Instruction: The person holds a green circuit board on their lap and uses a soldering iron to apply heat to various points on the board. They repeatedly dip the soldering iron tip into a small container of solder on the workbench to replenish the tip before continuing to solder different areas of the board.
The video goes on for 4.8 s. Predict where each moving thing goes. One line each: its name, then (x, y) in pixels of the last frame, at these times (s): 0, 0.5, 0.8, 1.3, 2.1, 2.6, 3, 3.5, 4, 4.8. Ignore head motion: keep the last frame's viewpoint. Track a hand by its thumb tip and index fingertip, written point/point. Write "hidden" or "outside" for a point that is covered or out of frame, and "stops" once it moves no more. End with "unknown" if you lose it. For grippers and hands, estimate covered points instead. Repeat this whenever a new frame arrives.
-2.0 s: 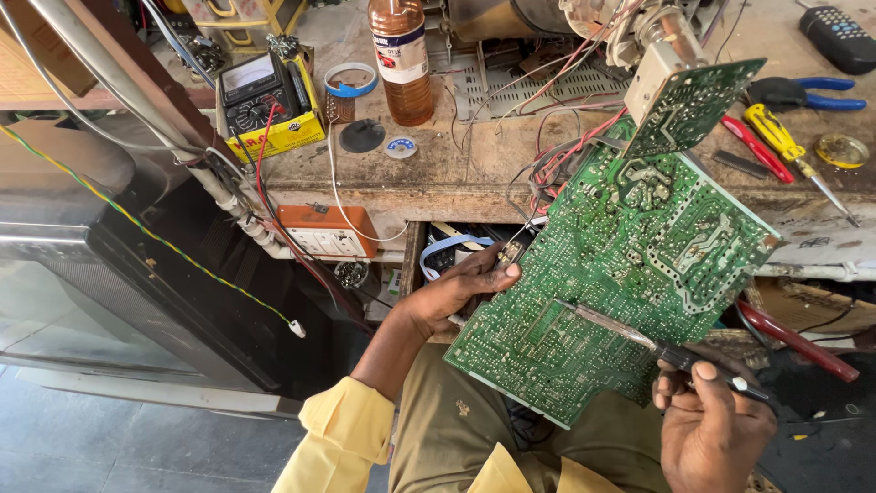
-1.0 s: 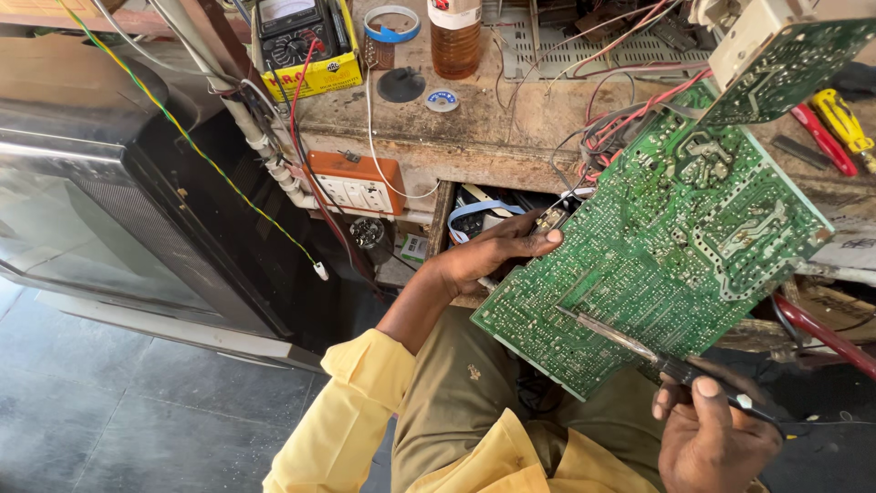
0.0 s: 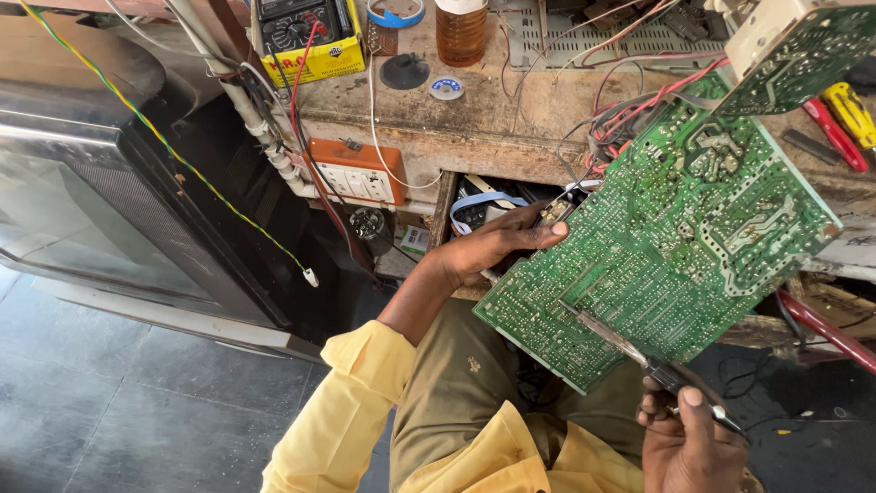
black-handled soldering iron: (657, 370) (659, 387) (664, 383) (713, 393) (675, 404) (678, 401) (691, 375) (685, 369) (682, 372) (681, 376)
right hand: (690, 393)/(669, 379) (692, 416)/(678, 408) (675, 415)/(681, 388) (745, 426)/(738, 406) (704, 441)/(711, 418) (707, 437)/(711, 418) (718, 409)/(719, 392) (704, 398)/(708, 382) (696, 402)/(703, 384) (690, 406)/(705, 388)

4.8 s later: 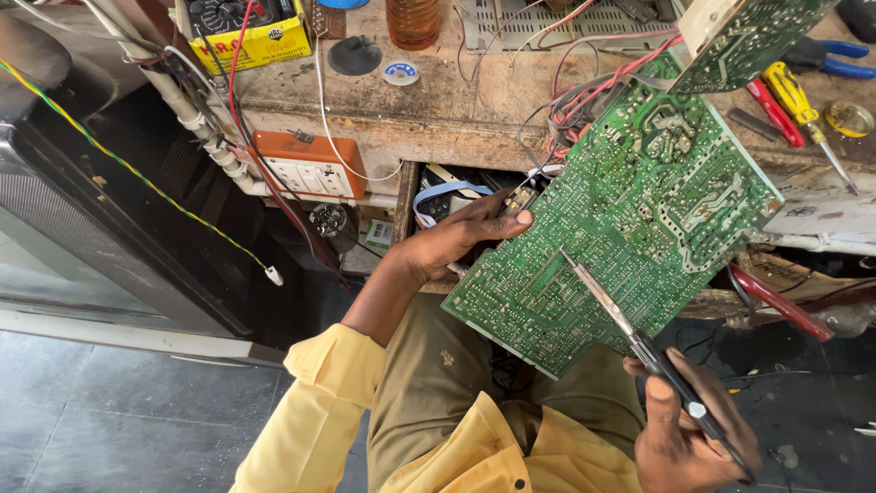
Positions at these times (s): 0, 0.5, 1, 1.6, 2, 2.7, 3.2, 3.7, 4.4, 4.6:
black-handled soldering iron: (645, 348) (644, 348) (647, 350) (637, 357) (647, 348) (654, 343) (649, 341) (650, 343) (750, 346) (785, 353)
right hand: (654, 377)/(666, 358) (658, 377)/(666, 361) (660, 378)/(668, 361) (648, 382)/(657, 361) (677, 372)/(664, 356) (688, 366)/(675, 344) (687, 363)/(665, 347) (688, 364)/(664, 349) (809, 358)/(770, 356) (832, 364)/(804, 355)

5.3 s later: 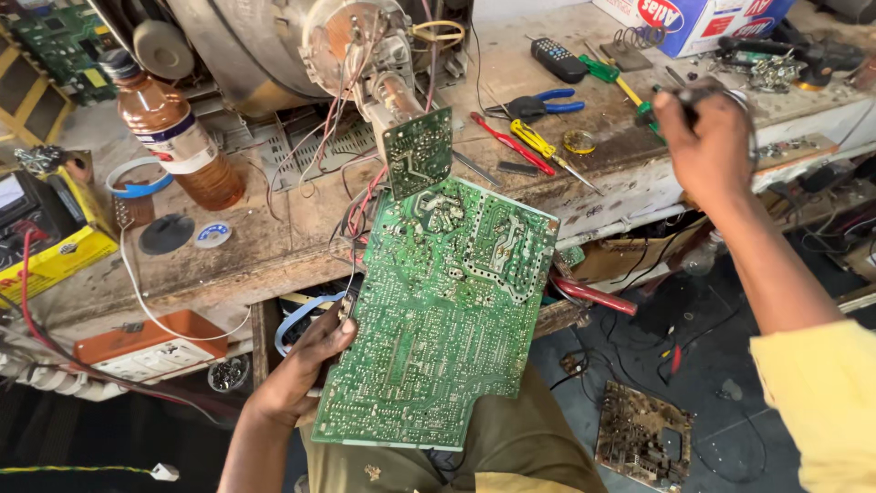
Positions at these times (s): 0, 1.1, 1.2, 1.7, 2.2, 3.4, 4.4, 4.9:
black-handled soldering iron: (680, 100) (622, 95) (626, 89) (620, 99) (621, 90) (627, 92) (624, 92) (691, 157)
right hand: (663, 99)/(674, 121) (628, 83)/(663, 107) (633, 81)/(666, 104) (628, 87)/(659, 113) (631, 83)/(662, 108) (633, 78)/(661, 103) (636, 75)/(647, 91) (721, 133)/(711, 151)

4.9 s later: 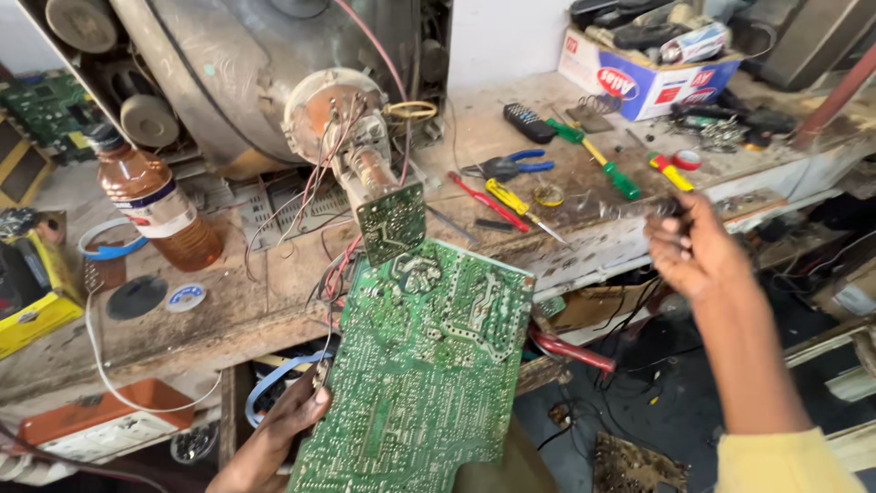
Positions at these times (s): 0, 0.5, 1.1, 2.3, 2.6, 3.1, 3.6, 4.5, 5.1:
large green circuit board: (415, 373) (436, 351) (422, 353) stops
black-handled soldering iron: (657, 208) (594, 283) (499, 388) (496, 391) (494, 392) (494, 392) (492, 394) stops
left hand: (323, 390)/(326, 367) (340, 382)/(346, 353) (334, 385)/(349, 348) stops
right hand: (682, 187)/(674, 203) (638, 276)/(625, 292) (531, 376)/(519, 391) (524, 379)/(514, 397) (522, 380)/(511, 393) (523, 380)/(513, 396) (521, 381)/(510, 398) (520, 384)/(510, 399) (521, 384)/(511, 406)

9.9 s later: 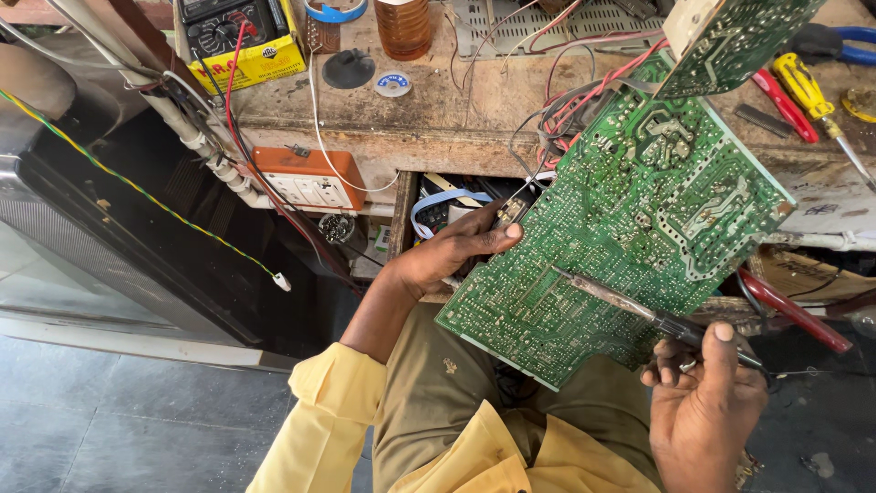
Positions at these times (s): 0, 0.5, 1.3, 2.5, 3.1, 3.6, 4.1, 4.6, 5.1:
large green circuit board: (610, 241) (611, 242) (611, 240) (599, 263) (587, 265) (598, 266) (601, 264) (603, 263) (617, 245)
black-handled soldering iron: (664, 322) (665, 321) (662, 321) outside outside outside outside outside (874, 312)
left hand: (511, 234)/(508, 204) (510, 235)/(507, 204) (509, 234)/(506, 205) (508, 239)/(504, 215) (497, 239)/(486, 220) (507, 240)/(502, 222) (508, 237)/(505, 220) (508, 240)/(510, 220) (509, 232)/(502, 207)
right hand: (722, 328)/(688, 335) (722, 328)/(689, 335) (723, 329)/(686, 339) outside outside outside outside outside outside

